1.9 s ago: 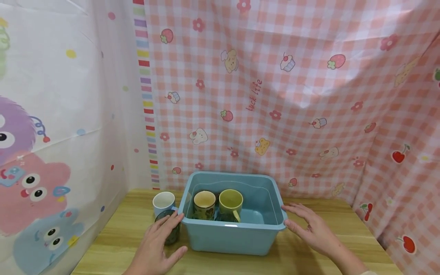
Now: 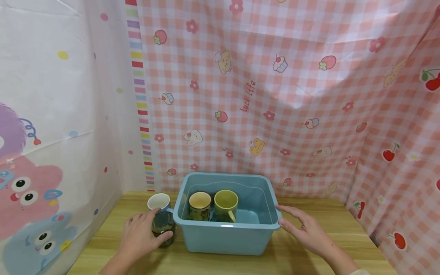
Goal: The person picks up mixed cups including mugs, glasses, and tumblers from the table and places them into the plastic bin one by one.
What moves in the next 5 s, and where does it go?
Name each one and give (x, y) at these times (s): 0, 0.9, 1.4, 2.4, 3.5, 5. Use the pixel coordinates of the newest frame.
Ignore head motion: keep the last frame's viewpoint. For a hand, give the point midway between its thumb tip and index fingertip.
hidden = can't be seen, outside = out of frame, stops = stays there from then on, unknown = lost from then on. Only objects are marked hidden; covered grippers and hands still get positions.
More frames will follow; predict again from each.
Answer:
dark translucent glass tumbler: (164, 228) (165, 229) (165, 229) (154, 216) (150, 181) (190, 176)
left hand: (168, 217) (172, 219) (172, 219) (162, 205) (157, 175) (195, 169)

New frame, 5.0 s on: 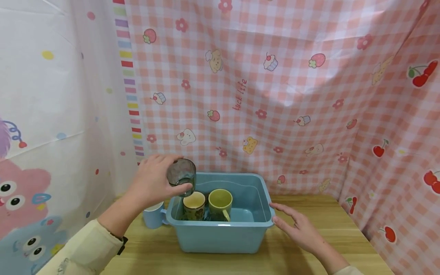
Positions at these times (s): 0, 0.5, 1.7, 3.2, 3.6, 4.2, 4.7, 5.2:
dark translucent glass tumbler: (181, 176) (195, 182) (220, 192) (248, 204) (252, 208) (253, 211) (255, 213) (256, 216)
left hand: (187, 169) (201, 173) (223, 183) (250, 197) (252, 201) (252, 206) (253, 209) (252, 211)

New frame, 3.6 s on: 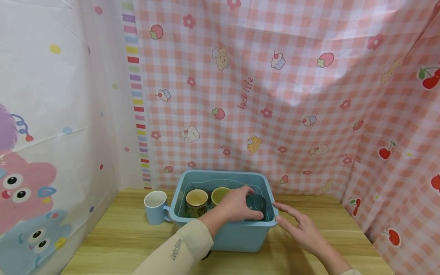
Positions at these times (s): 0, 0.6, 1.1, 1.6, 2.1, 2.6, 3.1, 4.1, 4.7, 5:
dark translucent glass tumbler: (256, 207) (257, 210) (258, 213) (259, 215) (258, 217) (257, 217) (256, 218) hidden (249, 218) (249, 218)
left hand: (255, 200) (256, 205) (256, 208) (255, 210) (254, 212) unknown

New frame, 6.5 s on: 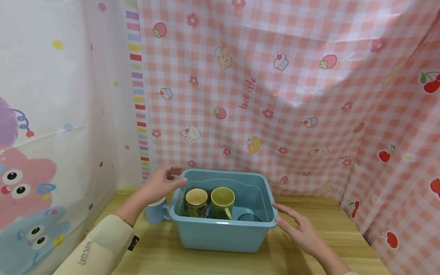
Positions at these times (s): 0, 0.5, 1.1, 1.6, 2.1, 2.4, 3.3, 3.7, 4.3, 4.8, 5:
left hand: (186, 172) (167, 181) (157, 190) (157, 196) (155, 198) (155, 198) (159, 207) (157, 209) (153, 215) (153, 212) (152, 210)

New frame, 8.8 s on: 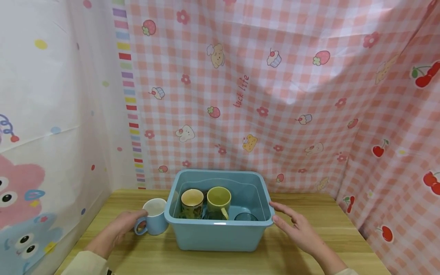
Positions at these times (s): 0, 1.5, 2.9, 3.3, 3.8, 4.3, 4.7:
light blue mug with white interior: (155, 216) (143, 204) (149, 167) (160, 163) (181, 166) (200, 171) (210, 174)
left hand: (150, 214) (134, 201) (141, 167) (153, 163) (172, 164) (189, 165) (199, 166)

